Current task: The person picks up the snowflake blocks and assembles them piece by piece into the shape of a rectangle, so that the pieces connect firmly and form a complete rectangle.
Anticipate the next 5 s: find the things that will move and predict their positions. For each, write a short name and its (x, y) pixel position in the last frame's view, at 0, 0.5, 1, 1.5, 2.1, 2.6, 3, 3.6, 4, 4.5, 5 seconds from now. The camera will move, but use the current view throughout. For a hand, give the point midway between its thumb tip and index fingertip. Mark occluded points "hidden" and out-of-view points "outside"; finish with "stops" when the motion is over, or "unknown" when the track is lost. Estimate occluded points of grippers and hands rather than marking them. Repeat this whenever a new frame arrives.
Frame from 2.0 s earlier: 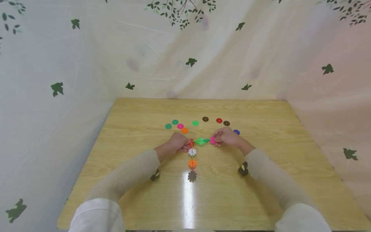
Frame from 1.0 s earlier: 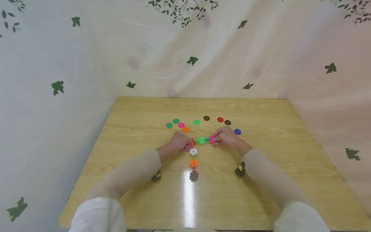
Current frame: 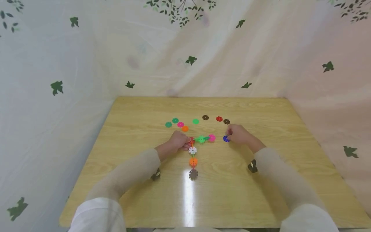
multicolored snowflake block assembly: (193, 150) (193, 150) (193, 151) (193, 150) (192, 150) (193, 150) (193, 150) (195, 157) (197, 167) (199, 180) (196, 182)
pink snowflake block: (212, 138) (211, 138) (212, 139) (212, 138) (212, 139) (211, 138) (211, 138) (194, 135) (186, 145) (191, 154) (188, 155)
blue snowflake block: (226, 139) (223, 141) (219, 137) (217, 137) (216, 138) (216, 137) (216, 136) (197, 131) (185, 139) (191, 148) (196, 132)
brown snowflake block: (227, 121) (227, 121) (227, 121) (227, 121) (227, 121) (227, 121) (228, 126) (210, 126) (192, 135) hidden hidden
left hand: (191, 141) (192, 142) (192, 142) (192, 141) (191, 142) (191, 141) (191, 141) (187, 154) (183, 149) (190, 152) (188, 152)
right hand: (229, 136) (222, 142) (220, 139) (218, 139) (217, 140) (228, 122) (228, 128) (208, 130) (189, 138) (191, 150) (195, 136)

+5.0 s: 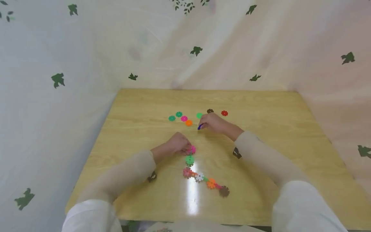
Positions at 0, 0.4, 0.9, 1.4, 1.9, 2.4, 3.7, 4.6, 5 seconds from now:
multicolored snowflake block assembly: (199, 178) (205, 165) (204, 165) (204, 165) (205, 164) (205, 165) (197, 155) stops
pink snowflake block: (192, 150) (191, 144) (191, 144) (191, 143) (191, 143) (191, 143) (180, 137) stops
blue snowflake block: (200, 127) (199, 142) (195, 142) (196, 142) (196, 141) (196, 142) (186, 135) stops
brown snowflake block: hidden hidden hidden (210, 133) (202, 142) (201, 141) (190, 134) stops
orange snowflake block: (188, 123) (188, 123) (188, 123) (188, 123) (188, 123) (188, 123) (193, 123) (198, 134) (197, 135)
left hand: (192, 147) (191, 142) (191, 142) (190, 141) (190, 141) (190, 141) (180, 136) stops
right hand: (199, 131) (200, 143) (196, 144) (207, 135) (204, 141) (202, 140) (194, 125) (197, 135) (198, 136)

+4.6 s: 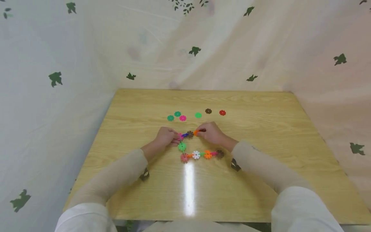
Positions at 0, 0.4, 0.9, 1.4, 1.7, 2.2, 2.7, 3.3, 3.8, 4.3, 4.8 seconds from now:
light green snowflake block: (198, 115) (198, 115) (198, 115) (198, 115) (204, 124) (204, 130) stops
brown snowflake block: (208, 111) (208, 111) (208, 111) (208, 111) (208, 111) (208, 111) (208, 111) (208, 111) (210, 115) (210, 126) (209, 127)
right hand: (196, 134) (197, 135) (197, 135) (198, 116) (204, 124) (204, 129) (201, 130) (206, 119) (210, 117) (209, 128) (208, 129)

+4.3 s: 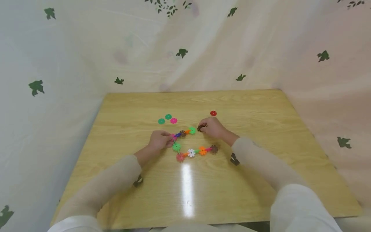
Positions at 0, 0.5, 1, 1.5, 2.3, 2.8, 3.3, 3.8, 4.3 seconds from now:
red snowflake block: (213, 113) (213, 113) (213, 113) (213, 113) (213, 113) (210, 126) (204, 130) stops
left hand: (172, 137) (173, 137) (173, 137) (170, 135) (170, 135) (172, 134) (184, 129) (192, 133) (193, 134)
right hand: (200, 129) (199, 131) (199, 132) (207, 130) (217, 114) (210, 124) (204, 128) stops

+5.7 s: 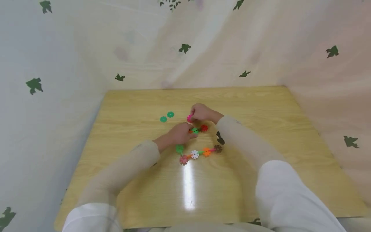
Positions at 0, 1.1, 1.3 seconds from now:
pink snowflake block: (190, 119) (212, 126) (212, 127)
right hand: (193, 118) (212, 126) (213, 127)

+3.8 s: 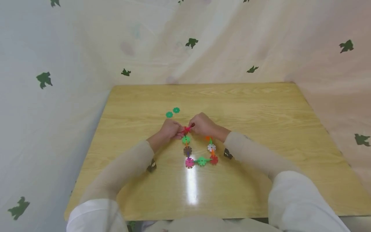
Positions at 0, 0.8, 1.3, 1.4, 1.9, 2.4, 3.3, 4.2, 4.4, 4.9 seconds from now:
teal snowflake block: (176, 110) (182, 114) (191, 119) (192, 119) (195, 124) (196, 126) stops
right hand: (190, 130) (185, 115) (190, 119) (191, 120) (196, 124) (197, 124) stops

